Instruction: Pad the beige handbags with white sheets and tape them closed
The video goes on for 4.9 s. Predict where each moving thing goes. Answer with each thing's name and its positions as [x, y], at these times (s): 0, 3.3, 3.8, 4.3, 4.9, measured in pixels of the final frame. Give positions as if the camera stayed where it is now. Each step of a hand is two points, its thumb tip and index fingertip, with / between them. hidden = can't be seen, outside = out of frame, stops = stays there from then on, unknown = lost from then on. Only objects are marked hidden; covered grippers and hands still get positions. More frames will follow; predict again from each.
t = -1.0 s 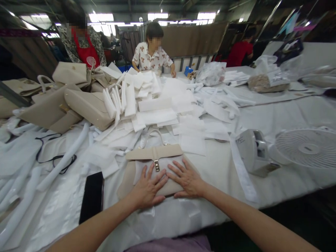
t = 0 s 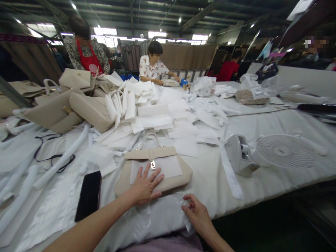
white foam roll: [66, 159] hidden [124, 102] [142, 143] [162, 190]
thin black cord: [52, 158] hidden [105, 141] [101, 144] [101, 144]

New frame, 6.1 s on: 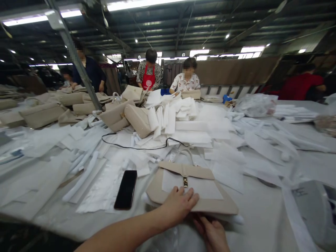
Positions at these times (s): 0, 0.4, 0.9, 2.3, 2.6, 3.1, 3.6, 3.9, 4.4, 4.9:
white foam roll: [198, 213] [192, 220] hidden hidden hidden hidden hidden hidden hidden hidden
clear tape strip: hidden hidden hidden [200, 164] [201, 161] [203, 155] [204, 176] [206, 187] [206, 186] [208, 194]
left hand: [192, 206]/[199, 194] [192, 210]/[200, 200] [188, 209]/[198, 200] [211, 226]/[213, 198] [213, 225]/[214, 198] [213, 224]/[215, 198] [213, 222]/[214, 200] [213, 223]/[211, 204] [210, 223]/[212, 194] [208, 224]/[215, 208]
right hand: [195, 214]/[199, 205] [197, 214]/[198, 223] [201, 223]/[195, 193] [195, 159]/[196, 162] [196, 152]/[197, 155] [200, 139]/[202, 141] [211, 182]/[207, 183] [217, 207]/[208, 203] [219, 214]/[210, 210] [225, 228]/[213, 223]

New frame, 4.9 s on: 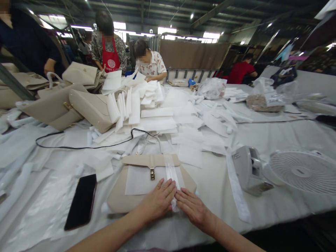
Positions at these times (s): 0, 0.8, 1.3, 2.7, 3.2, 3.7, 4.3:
left hand: [172, 205]/[178, 189] [174, 201]/[178, 190] [174, 202]/[178, 191] [175, 204]/[178, 192] [174, 202]/[179, 191] [171, 198]/[172, 198] [171, 186]/[172, 189]
right hand: [184, 205]/[175, 204] [173, 183]/[170, 178] [198, 246]/[181, 228] [189, 227]/[178, 219] [190, 227]/[177, 216] [179, 184]/[172, 186] [172, 179]/[174, 183]

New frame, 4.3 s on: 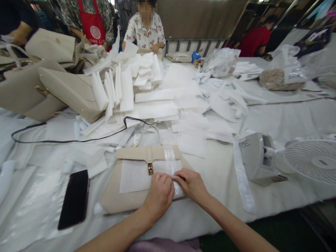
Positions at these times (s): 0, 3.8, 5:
left hand: [172, 184]/[173, 186] [171, 204]/[178, 193] [175, 202]/[175, 190]
right hand: [173, 176]/[175, 179] [289, 207]/[290, 214] [202, 192]/[193, 185]

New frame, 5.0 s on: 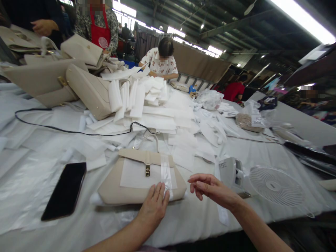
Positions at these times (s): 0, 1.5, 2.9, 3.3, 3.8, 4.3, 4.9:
left hand: [167, 201]/[168, 191] [165, 201]/[168, 190] [166, 200]/[167, 189] [167, 200]/[168, 189] [153, 199]/[162, 191] [102, 188]/[101, 172] [135, 208]/[141, 171]
right hand: [196, 184]/[189, 181] [177, 191]/[175, 191] [164, 165]/[167, 157] [164, 165]/[168, 167] [165, 185]/[167, 188] [162, 191]/[166, 187] [163, 191]/[166, 188]

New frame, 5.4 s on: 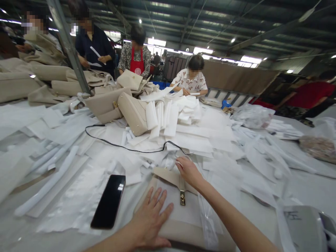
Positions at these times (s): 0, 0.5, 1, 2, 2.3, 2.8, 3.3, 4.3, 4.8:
clear tape strip: [172, 164] [169, 161] [165, 158] [164, 165] [164, 165] [167, 163] [167, 163] [165, 160] [164, 162]
left hand: [170, 247]/[174, 204] [167, 241]/[171, 198] [169, 218]/[172, 198] [168, 245]/[171, 198] [171, 249]/[169, 191] [170, 249]/[166, 193] stops

